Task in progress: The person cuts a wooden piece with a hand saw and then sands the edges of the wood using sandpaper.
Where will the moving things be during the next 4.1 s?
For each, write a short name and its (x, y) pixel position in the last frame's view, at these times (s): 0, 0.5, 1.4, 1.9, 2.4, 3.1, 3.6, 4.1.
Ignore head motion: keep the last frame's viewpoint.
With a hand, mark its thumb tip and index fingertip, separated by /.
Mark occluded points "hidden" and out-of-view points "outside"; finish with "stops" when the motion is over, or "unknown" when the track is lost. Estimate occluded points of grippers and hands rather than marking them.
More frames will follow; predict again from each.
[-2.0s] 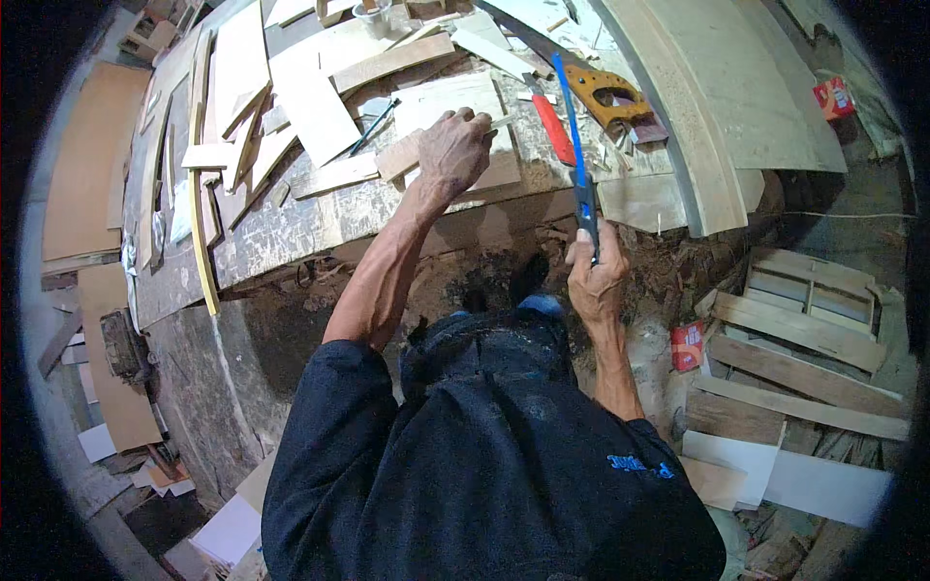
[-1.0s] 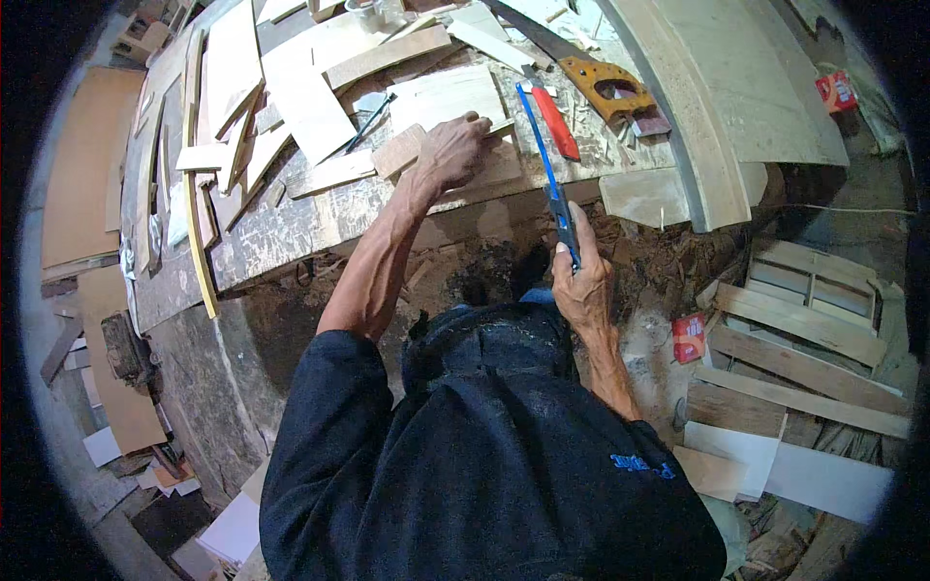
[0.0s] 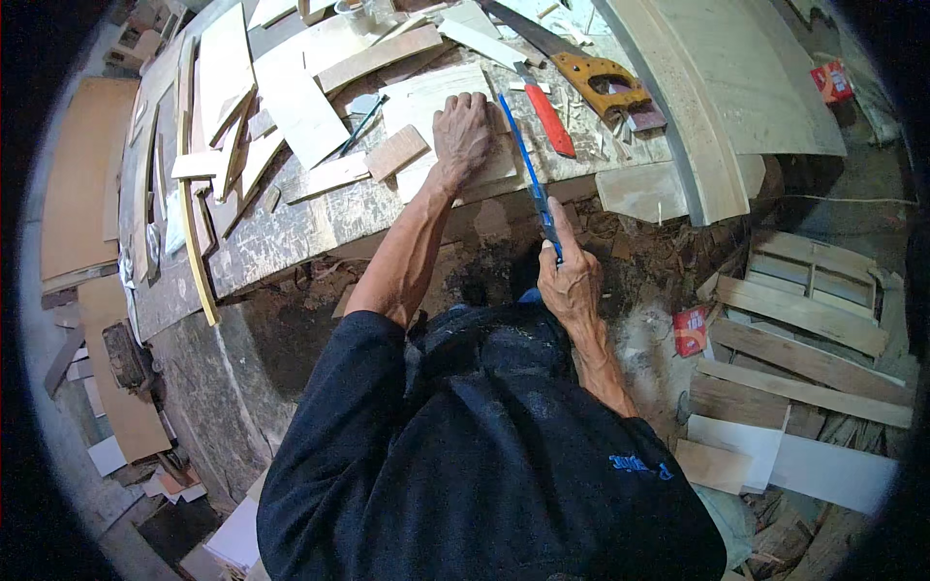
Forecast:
small blue hand saw: (535, 183) (529, 181) (539, 184) (547, 206) (529, 232) (532, 174) (527, 175) (532, 181)
left hand: (485, 114)/(479, 104) (487, 113)/(479, 103) (488, 121)/(483, 100) (505, 93)/(481, 103) (527, 124)/(535, 117) (496, 128)/(484, 107) stops
right hand: (552, 246)/(555, 201) (542, 243)/(545, 196) (559, 247)/(565, 198) (564, 245)/(561, 202) (558, 265)/(543, 224) (549, 236)/(551, 189) (546, 235)/(547, 191) (548, 244)/(551, 198)

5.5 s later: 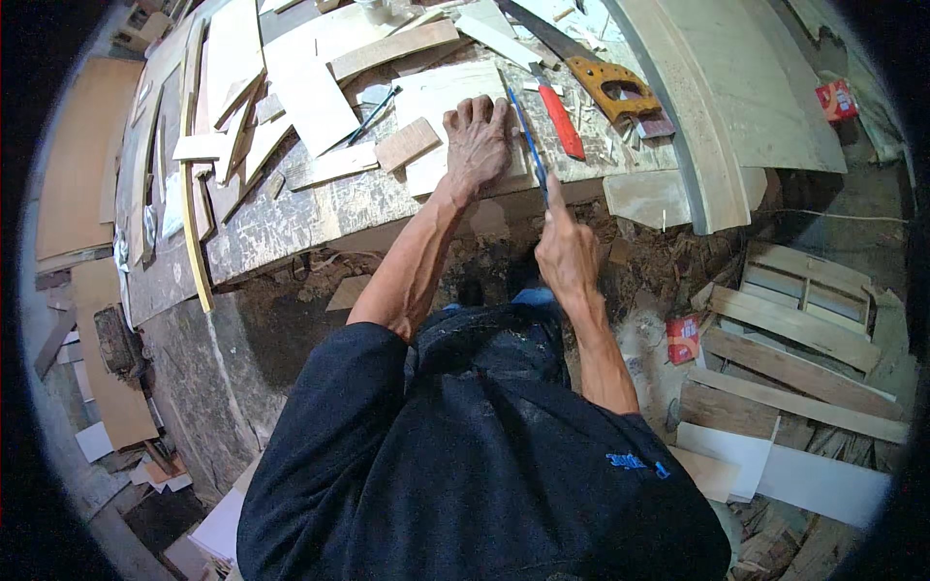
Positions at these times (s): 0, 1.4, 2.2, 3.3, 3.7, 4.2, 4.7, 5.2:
small blue hand saw: (536, 160) (539, 165) (535, 145) (536, 165) (536, 185) (534, 191) (537, 155) (532, 165)
right hand: (549, 215)/(557, 170) (551, 225)/(558, 183) (550, 213)/(555, 169) (542, 226)/(553, 185) (543, 249)/(551, 206) (539, 258)/(551, 215) (540, 232)/(554, 181) (543, 242)/(549, 198)

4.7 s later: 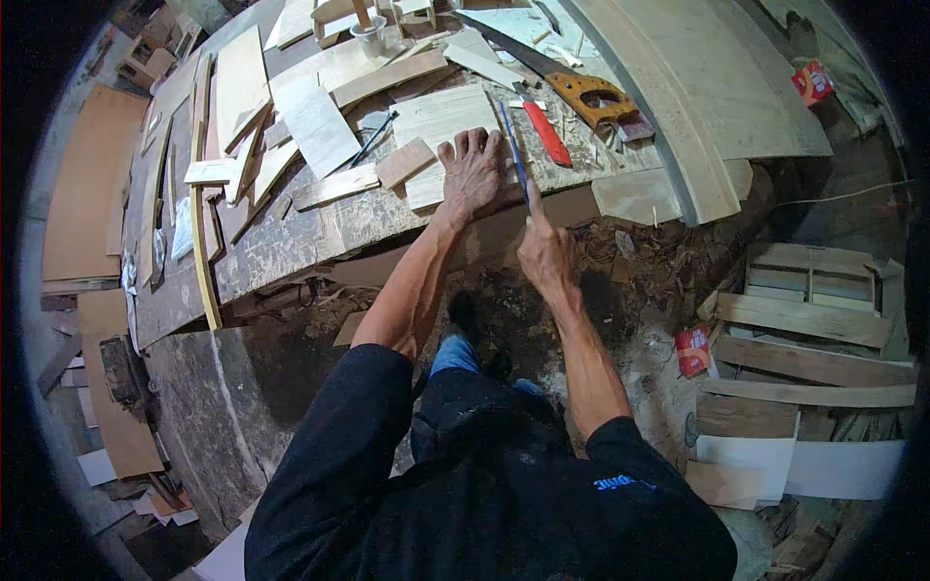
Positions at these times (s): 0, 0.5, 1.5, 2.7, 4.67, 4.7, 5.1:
small blue hand saw: (519, 166) (515, 175) (516, 164) (520, 173) (515, 177) (516, 186) (518, 173)

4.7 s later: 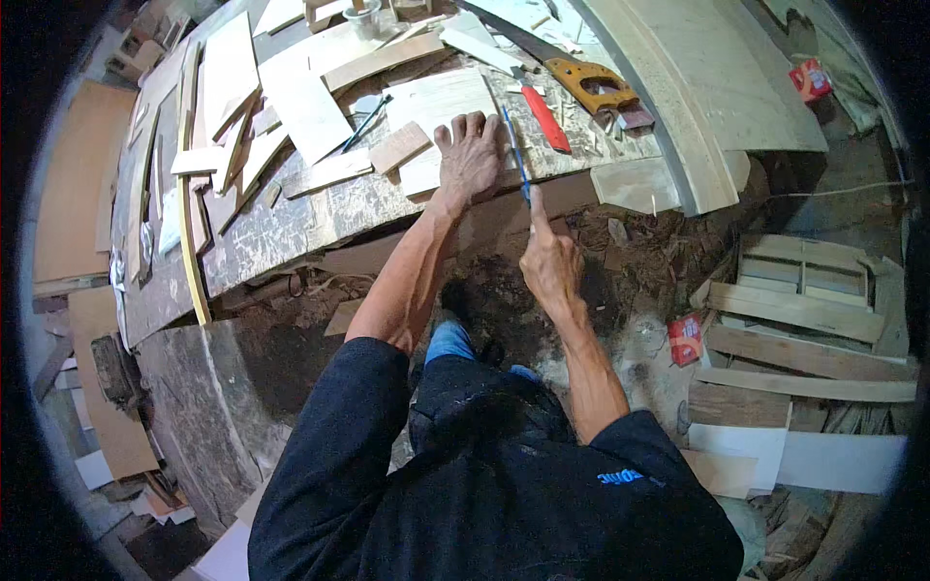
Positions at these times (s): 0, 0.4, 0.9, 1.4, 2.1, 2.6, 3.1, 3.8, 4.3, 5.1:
small blue hand saw: (522, 171) (524, 158) (518, 150) (522, 160) (523, 144) (520, 167) (522, 141) (522, 141) (525, 167) (521, 144)
right hand: (536, 226)/(542, 178) (537, 214)/(540, 170) (534, 220)/(538, 174) (537, 219)/(543, 173) (536, 202)/(540, 160) (534, 221)/(538, 180) (535, 202)/(539, 158) (536, 207)/(537, 163) (536, 220)/(542, 178) (536, 208)/(538, 161)

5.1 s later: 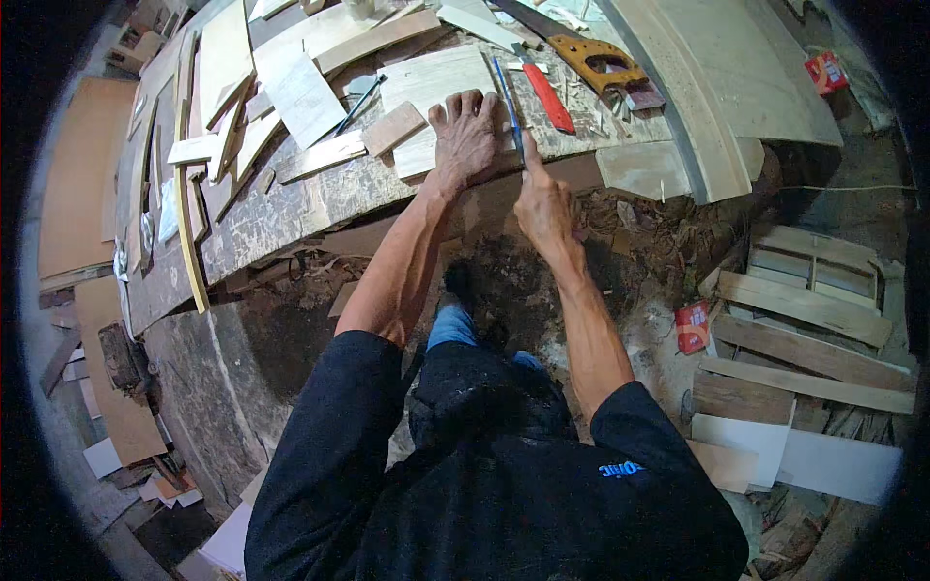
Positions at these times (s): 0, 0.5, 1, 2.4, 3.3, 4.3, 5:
small blue hand saw: (514, 125) (519, 147) (518, 124) (514, 148) (513, 123) (514, 133) (511, 139)
right hand: (531, 191)/(533, 142) (531, 204)/(538, 158) (530, 185)/(532, 142) (531, 213)/(534, 171) (532, 183)/(531, 137) (529, 196)/(532, 156) (532, 194)/(533, 152)

